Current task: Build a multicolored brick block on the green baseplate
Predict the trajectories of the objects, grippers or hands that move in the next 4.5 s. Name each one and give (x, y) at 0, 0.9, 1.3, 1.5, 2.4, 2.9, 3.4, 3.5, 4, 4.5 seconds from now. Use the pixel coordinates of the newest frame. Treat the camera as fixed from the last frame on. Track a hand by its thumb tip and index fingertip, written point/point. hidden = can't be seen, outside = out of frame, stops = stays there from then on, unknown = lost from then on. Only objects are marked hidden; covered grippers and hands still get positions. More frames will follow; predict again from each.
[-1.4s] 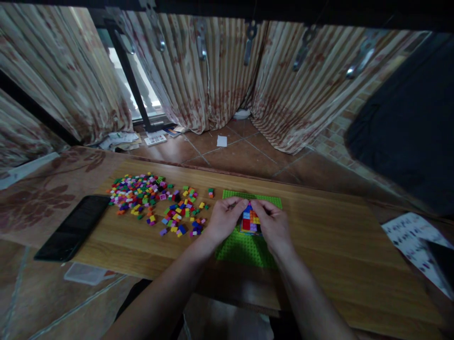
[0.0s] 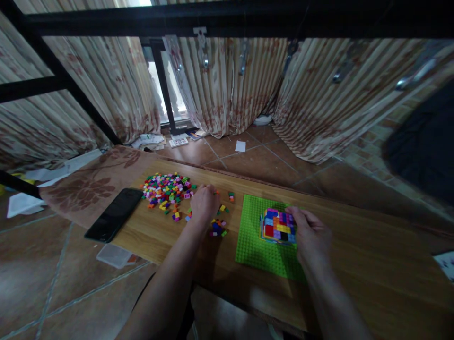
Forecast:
small cream brick: hidden (250, 199) (251, 203) (254, 205) (280, 215) (283, 212) (280, 212) (279, 211) (279, 212) hidden
left hand: (214, 196)/(217, 195) (253, 206)/(253, 203) (257, 208)/(255, 209) (260, 210)/(257, 210) (269, 218)/(271, 212) stops
right hand: (292, 207)/(288, 210) (292, 213)/(285, 212) (290, 213)/(285, 212) (290, 214)/(285, 212) (279, 220)/(278, 213) (283, 216)/(281, 209) (277, 215)/(276, 209) (276, 214)/(276, 209) (275, 215)/(275, 209) (285, 206)/(280, 204)

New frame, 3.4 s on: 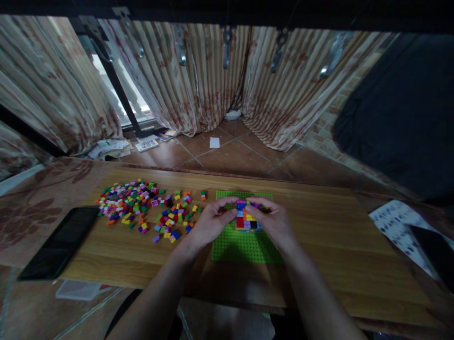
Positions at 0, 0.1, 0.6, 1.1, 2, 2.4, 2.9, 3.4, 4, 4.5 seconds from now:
small yellow brick: (195, 208) (195, 208) (195, 208) (195, 208) (195, 208) (195, 208) (207, 207) (222, 205) (232, 213) (233, 214)
left hand: (241, 212)/(243, 203) (241, 212)/(243, 204) (241, 212)/(243, 203) (240, 212)/(241, 203) (195, 197)/(200, 195) (189, 213)/(198, 210) (199, 206)/(203, 209) (226, 211)/(224, 206) (237, 219)/(235, 211) (238, 220)/(237, 212)
right hand: (245, 207)/(245, 201) (245, 206)/(245, 201) (243, 207)/(244, 202) (251, 197)/(248, 196) (248, 202)/(248, 202) (248, 201)/(248, 201) (267, 193)/(262, 194) (249, 208)/(246, 202) (234, 219)/(231, 212) (237, 218)/(231, 213)

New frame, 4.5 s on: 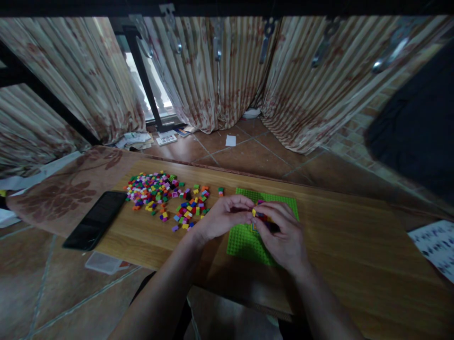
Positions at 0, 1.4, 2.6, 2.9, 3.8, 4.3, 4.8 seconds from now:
small yellow brick: (254, 212) (286, 200) (274, 204) stops
small lime green brick: (214, 230) (214, 230) (214, 230) (214, 230) (214, 230) (214, 230) (229, 228)
left hand: (259, 219)/(257, 211) (255, 214)/(255, 204) (260, 220)/(263, 207) (260, 220)/(262, 206) (246, 210)/(249, 205) (207, 221)/(208, 219) (212, 232)/(214, 234)
right hand: (256, 218)/(251, 211) (285, 203)/(286, 198) (270, 208)/(272, 203) (270, 209)/(270, 203) (284, 203)/(284, 196) (295, 199)/(296, 198) (291, 198)/(292, 198)

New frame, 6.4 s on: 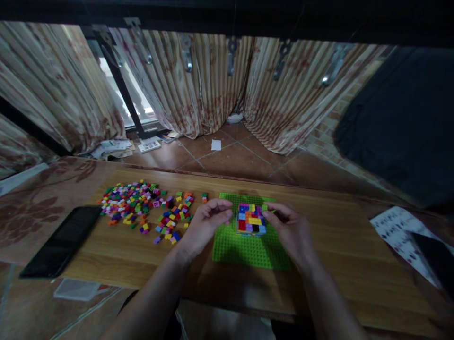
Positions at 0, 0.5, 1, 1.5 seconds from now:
small lime green brick: (265, 208) (257, 207) stops
right hand: (264, 211)/(262, 206) (255, 211)/(254, 206) (254, 212)/(251, 208) (253, 212)/(251, 209)

